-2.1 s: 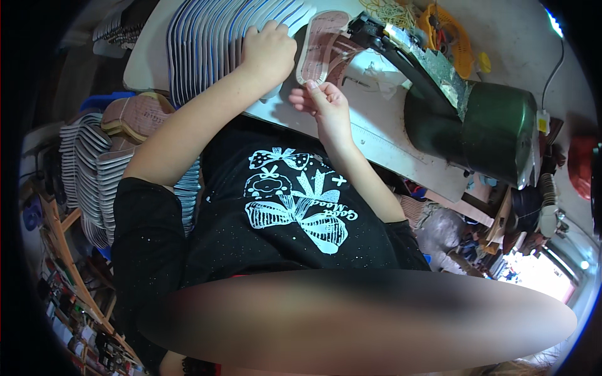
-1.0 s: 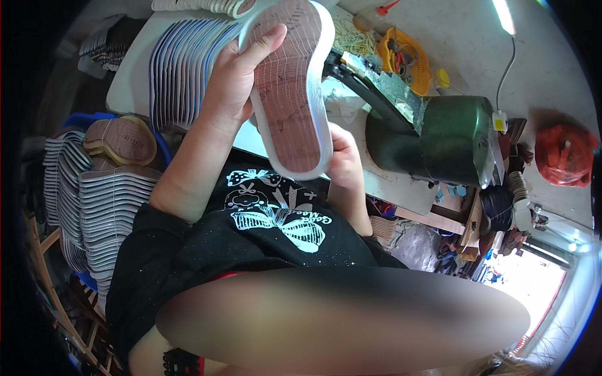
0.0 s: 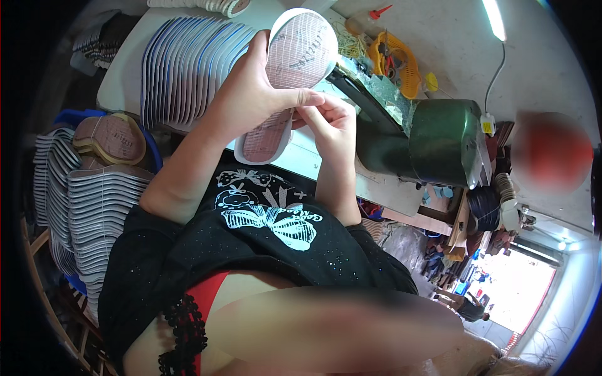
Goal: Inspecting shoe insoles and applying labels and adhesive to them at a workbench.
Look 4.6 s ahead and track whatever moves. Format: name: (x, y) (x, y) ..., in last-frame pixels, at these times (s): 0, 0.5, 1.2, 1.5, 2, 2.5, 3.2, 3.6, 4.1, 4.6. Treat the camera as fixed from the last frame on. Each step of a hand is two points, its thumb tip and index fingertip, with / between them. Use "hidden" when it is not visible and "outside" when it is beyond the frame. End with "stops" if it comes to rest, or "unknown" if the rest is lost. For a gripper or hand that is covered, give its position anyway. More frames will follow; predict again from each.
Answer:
pink insole with cream edging and printed numbers: (286, 86) (289, 91) (305, 82) (320, 74) (322, 55) (322, 55) (296, 47) (283, 62) (294, 94) (319, 87)
left hand: (307, 83)/(288, 37) (311, 89)/(294, 48) (319, 36)/(320, 36) (329, 33)/(328, 33) (328, 15)/(318, 17) (331, 48)/(321, 43) (324, 50)/(308, 47) (323, 55)/(305, 55) (336, 59)/(312, 68) (332, 46)/(301, 47)
right hand: (300, 104)/(293, 103) (294, 113)/(293, 111) (322, 92)/(307, 92) (331, 100)/(318, 94) (329, 84)/(314, 78) (344, 66)/(319, 61) (354, 67)/(323, 61) (345, 67)/(324, 64) (347, 71)/(335, 65) (322, 105)/(312, 99)

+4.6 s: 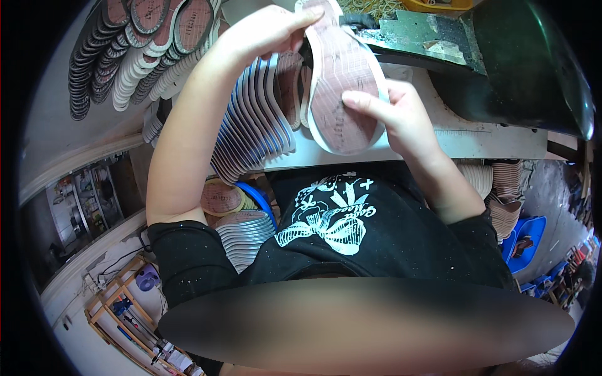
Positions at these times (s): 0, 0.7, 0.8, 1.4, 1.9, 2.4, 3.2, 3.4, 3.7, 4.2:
pink insole with cream edging and printed numbers: (339, 75) (326, 51) (327, 50) (303, 45) (294, 50) (285, 70) (314, 98) (334, 96) (348, 93) (341, 66)
left hand: (319, 21)/(293, 47) (329, 26)/(327, 26) (324, 13)/(315, 12) (316, 25)/(301, 24) (311, 32)/(293, 39) (309, 49)/(289, 55) (323, 47)/(314, 63) (326, 41)/(318, 70) (339, 47)/(318, 79) (325, 24)/(315, 43)
right hand: (347, 101)/(339, 95) (329, 99)/(317, 109) (329, 89)/(316, 103) (335, 49)/(310, 57) (346, 43)/(318, 58) (353, 40)/(328, 43) (336, 43)/(324, 54) (339, 69)/(330, 69) (347, 73)/(334, 74) (364, 92)/(356, 106)

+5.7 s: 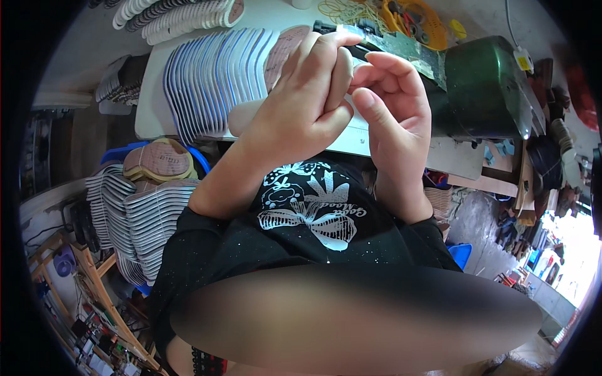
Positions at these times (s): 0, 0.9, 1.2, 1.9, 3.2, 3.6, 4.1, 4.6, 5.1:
pink insole with cream edging and printed numbers: (259, 113) (236, 93) (234, 87) (244, 98) (182, 125) (235, 114) (337, 121) (335, 128) (335, 128)
white glue bottle with blue cap: (301, 3) (301, 3) (301, 3) (301, 3) outside outside (386, 82) stops
left hand: (342, 97)/(355, 41) (327, 72)/(336, 29) (323, 78)/(338, 34) (331, 67)/(331, 5) (152, 95)/(171, 63) (176, 68)/(247, 43) (262, 66)/(345, 58) (266, 77)/(356, 64) (268, 80)/(357, 68)
right hand: (361, 93)/(374, 56) (352, 80)/(348, 45) (346, 75)/(333, 40) (337, 65)/outside outside outside (393, 105)/(371, 55) (390, 118)/(372, 67) (387, 115)/(374, 64)

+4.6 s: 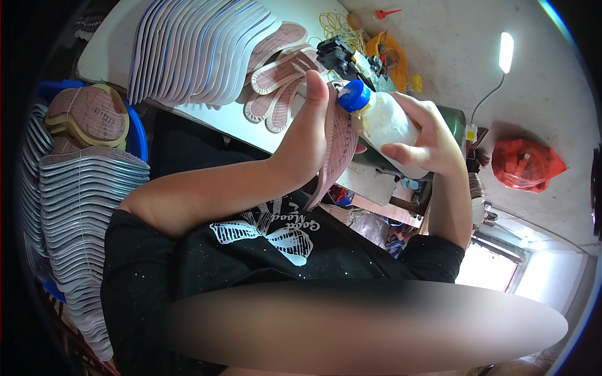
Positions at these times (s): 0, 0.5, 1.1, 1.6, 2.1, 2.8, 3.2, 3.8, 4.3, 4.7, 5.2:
pink insole with cream edging and printed numbers: (339, 146) (338, 146) (339, 145) (336, 135) (322, 115) (319, 92) (329, 111) (332, 148) (334, 149) (333, 151) (331, 146)
white glue bottle with blue cap: (388, 128) (390, 127) (394, 125) (385, 114) (409, 20) outside outside stops
left hand: (304, 70)/(372, 98) (306, 74)/(369, 101) (305, 74)/(370, 103) (300, 53)/(366, 83) (271, 24)/(342, 52) (266, 20)/(335, 41) (264, 26)/(351, 50) (285, 51)/(371, 70) (284, 54)/(372, 79) (289, 58)/(377, 86) (281, 55)/(370, 91)
right hand: (387, 154)/(377, 104) (388, 152)/(380, 103) (392, 150)/(379, 97) (383, 139)/(373, 91) outside outside (372, 73)/(366, 21) (360, 131)/(346, 81) (371, 129)/(356, 89) (366, 128)/(356, 92) (358, 143)/(352, 108)

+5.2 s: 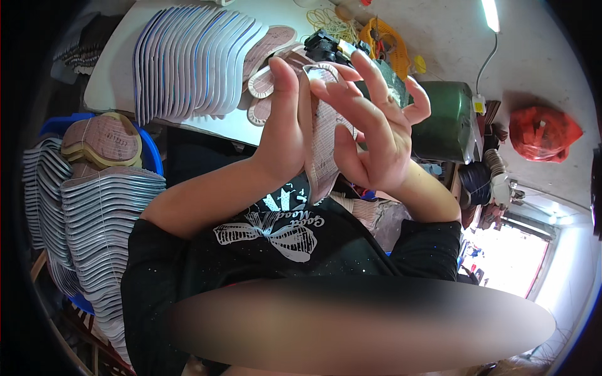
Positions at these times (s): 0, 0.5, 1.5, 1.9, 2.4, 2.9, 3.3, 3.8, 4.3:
pink insole with cream edging and printed numbers: (322, 134) (320, 134) (314, 96) (295, 45) (315, 29) (304, 22) (284, 24) (294, 41) (309, 80)
left hand: (256, 59)/(354, 75) (248, 60)/(347, 72) (325, 8)/(358, 50) (321, 33)/(313, 38) (333, 25)/(325, 23) (318, 15)/(308, 15) (307, 15)/(292, 16) (296, 29)/(282, 25) (296, 89)/(302, 66)
right hand: (351, 128)/(333, 93) (353, 120)/(337, 88) (339, 95)/(321, 103) (329, 60)/(300, 57) (327, 46)/(307, 32) (335, 44)/(309, 35) (338, 47)/(314, 42) (321, 74)/(299, 76) (338, 112)/(343, 84)

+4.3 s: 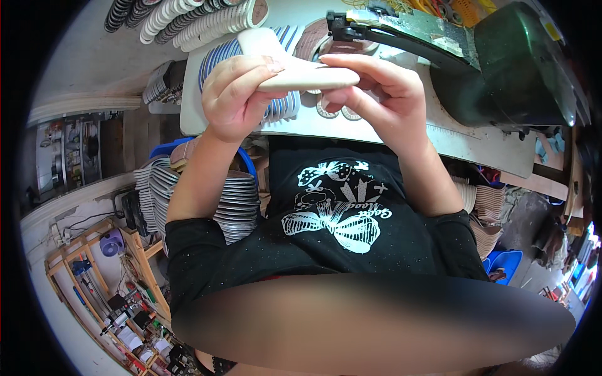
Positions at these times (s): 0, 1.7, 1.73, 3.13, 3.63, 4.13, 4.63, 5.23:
pink insole with cream edging and printed numbers: (296, 72) (316, 53) (315, 54) (328, 59) stops
pink insole with white and blue edging: hidden (290, 68) (286, 61) (348, 96) (326, 62) (330, 71) (336, 55) (355, 31)
left hand: (287, 86)/(275, 67) (277, 51)/(271, 52) (271, 48)/(266, 49) (336, 41)/(352, 32) (344, 48)/(335, 31) (350, 49)/(345, 29) (320, 19)/(322, 13) outside
right hand: (336, 90)/(328, 59) (317, 112)/(314, 89) (317, 111)/(315, 88) (368, 68)/(350, 52) (343, 66)/(343, 73) (345, 80)/(341, 92) (343, 43)/(341, 56) (371, 60)/(359, 65)

